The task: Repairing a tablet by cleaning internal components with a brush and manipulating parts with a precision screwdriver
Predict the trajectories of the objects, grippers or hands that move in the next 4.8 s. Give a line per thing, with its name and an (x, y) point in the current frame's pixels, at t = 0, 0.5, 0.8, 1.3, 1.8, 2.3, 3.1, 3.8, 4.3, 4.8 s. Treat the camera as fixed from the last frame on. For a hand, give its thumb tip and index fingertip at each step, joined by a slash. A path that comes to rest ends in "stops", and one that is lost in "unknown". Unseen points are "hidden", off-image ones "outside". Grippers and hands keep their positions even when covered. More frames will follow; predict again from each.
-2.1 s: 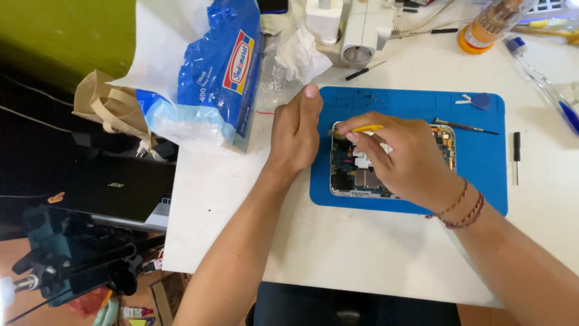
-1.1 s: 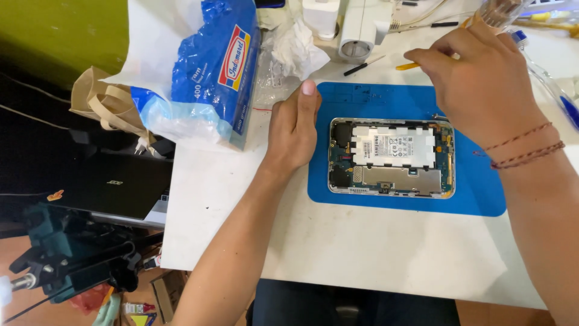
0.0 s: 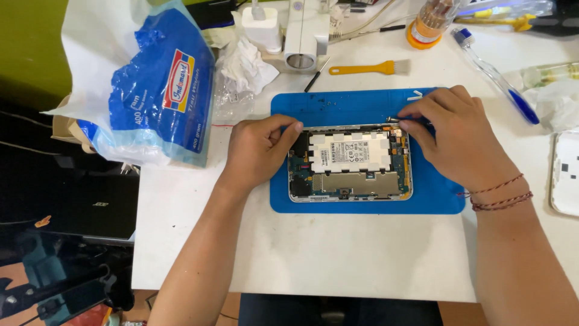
metal precision screwdriver: (398, 120) (438, 86) (405, 90) (383, 99) (402, 96) (436, 114) (473, 93) (460, 89) (451, 93) (449, 94)
left hand: (298, 125)/(298, 131) (294, 120)/(294, 130) (294, 119)/(293, 130) (291, 117)/(294, 126) (295, 119)/(295, 126) (351, 97)/(352, 98) (399, 163)/(401, 131) (397, 162)/(398, 132) (398, 162)/(399, 131) (399, 164)/(400, 128)
right hand: (404, 124)/(404, 116) (434, 91)/(434, 69) (422, 90)/(425, 85) (394, 102)/(397, 98) (418, 89)/(417, 83) (448, 89)/(437, 74) (475, 81)/(461, 68) (461, 80)/(449, 71) (452, 82)/(443, 74) (452, 81)/(444, 73)

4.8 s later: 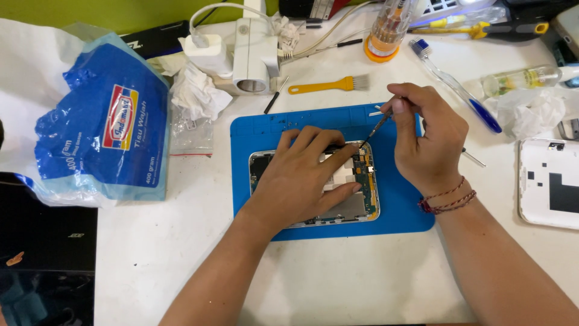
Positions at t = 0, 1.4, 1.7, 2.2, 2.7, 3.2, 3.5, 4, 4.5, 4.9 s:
metal precision screwdriver: (382, 122) (371, 129) (371, 130) (372, 130) (394, 122) (382, 127) (380, 128) (369, 134) (368, 132) (372, 129)
left hand: (358, 185)/(357, 147) (342, 161)/(345, 160) (342, 160)/(345, 159) (340, 159)/(344, 155) (350, 178)/(354, 149) stops
right hand: (401, 99)/(393, 90) (397, 104)/(391, 99) (396, 104)/(392, 102) (398, 106)/(397, 103) (423, 97)/(420, 91) (404, 100)/(397, 99) (399, 101)/(392, 104) (374, 119)/(370, 110) (372, 121)/(371, 111) (362, 125)/(377, 117)

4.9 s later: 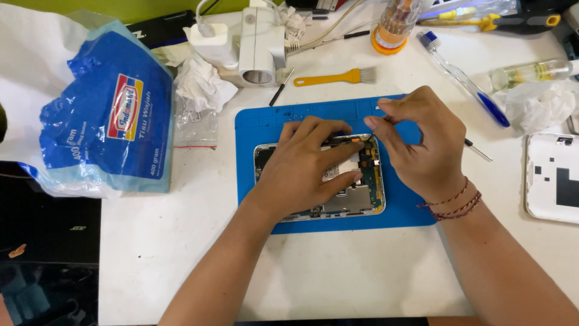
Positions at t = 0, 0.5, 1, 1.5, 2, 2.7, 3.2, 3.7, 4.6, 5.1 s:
metal precision screwdriver: (379, 122) (375, 127) (405, 102) (346, 108) (347, 108) (343, 116) (343, 118) (344, 118) (343, 121) (332, 128)
left hand: (359, 174)/(363, 145) (359, 174)/(363, 145) (318, 120)/(321, 93) (253, 97)/(263, 95) (270, 102)/(274, 97) (308, 120)/(309, 113) (306, 122)/(308, 118) (307, 123)/(309, 118) (308, 123)/(309, 123) (313, 130)/(314, 131)
right hand: (369, 118)/(385, 110) (377, 115)/(382, 106) (406, 91)/(434, 81) (355, 103)/(367, 107) (360, 103)/(374, 109) (359, 111)/(372, 115) (359, 111)/(373, 116) (356, 113)/(370, 115) (353, 117)/(365, 111) (344, 125)/(347, 103)

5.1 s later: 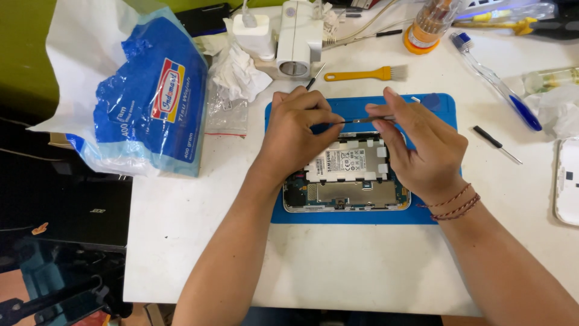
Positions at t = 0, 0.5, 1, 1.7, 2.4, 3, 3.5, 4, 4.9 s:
metal precision screwdriver: (368, 120) (425, 111) (428, 121) (408, 120) (396, 118) (389, 119) (391, 115) (383, 120) (383, 124)
left hand: (342, 123)/(344, 124) (343, 126)/(345, 113) (356, 146)/(348, 117) (357, 147)/(347, 117) (357, 148)/(347, 118) (357, 148)/(346, 118) (356, 147)/(346, 119) (356, 147)/(345, 121) (343, 111)/(338, 130)
right hand: (379, 117)/(387, 94) (453, 101)/(461, 65) (446, 109)/(437, 92) (426, 112)/(418, 96) (404, 114)/(403, 94) (393, 115)/(392, 102) (384, 116)/(398, 108) (382, 118)/(382, 113) (380, 121)/(385, 113)

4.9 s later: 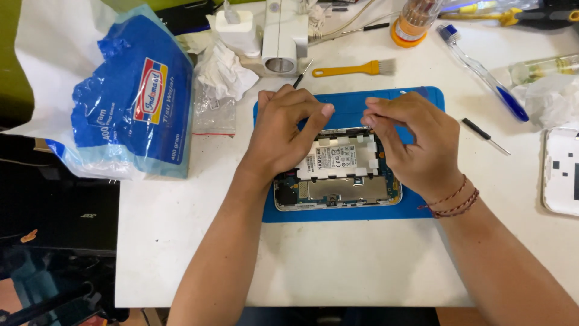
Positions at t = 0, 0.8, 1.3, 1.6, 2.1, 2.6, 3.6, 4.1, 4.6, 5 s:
metal precision screwdriver: (370, 120) (374, 114) (386, 115) (367, 99) (357, 103) (358, 101) (362, 102) (366, 101) (367, 102) (376, 100)
left hand: (330, 108)/(326, 127) (330, 107)/(321, 133) (294, 90)/(310, 114) (280, 81)/(301, 111) (283, 82)/(301, 110) (292, 83)/(297, 116) (328, 112)/(327, 104) (326, 106)/(327, 100) (328, 108)/(329, 104) (310, 114)/(325, 100)
right hand: (367, 117)/(372, 109) (368, 110)/(379, 105) (393, 94)/(402, 87) (378, 96)/(402, 100) (362, 101)/(384, 103) (365, 97)/(387, 100) (373, 95)/(395, 99) (382, 90)/(402, 97) (380, 92)/(401, 98) (394, 85)/(415, 87)

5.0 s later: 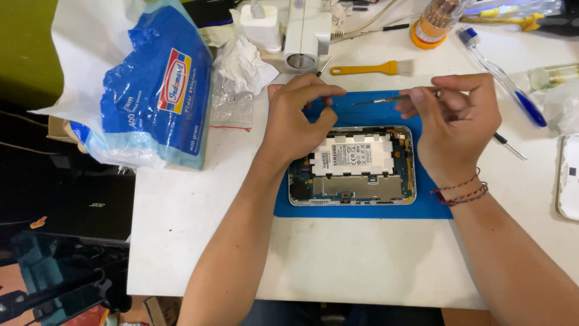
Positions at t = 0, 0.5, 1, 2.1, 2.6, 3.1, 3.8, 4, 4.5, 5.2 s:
metal precision screwdriver: (397, 99) (378, 121) (371, 122) (354, 110) (357, 113) (356, 113) (356, 114) (358, 111) (376, 93) (365, 90)
left hand: (330, 110)/(345, 97) (344, 121)/(353, 107) (344, 119)/(352, 107) (338, 116)/(349, 107) (331, 108)/(346, 102) (329, 105)/(345, 101) (324, 98)/(345, 101) (323, 100)/(346, 101) (312, 93)/(337, 92) (317, 96)/(338, 96)
right hand: (417, 84)/(438, 87) (393, 111)/(418, 109) (381, 111)/(383, 114) (352, 113)/(360, 96) (352, 120)/(366, 109) (350, 121)/(358, 111) (350, 119)/(359, 112) (352, 117)/(364, 108) (384, 86)/(413, 79) (373, 83)/(398, 79)

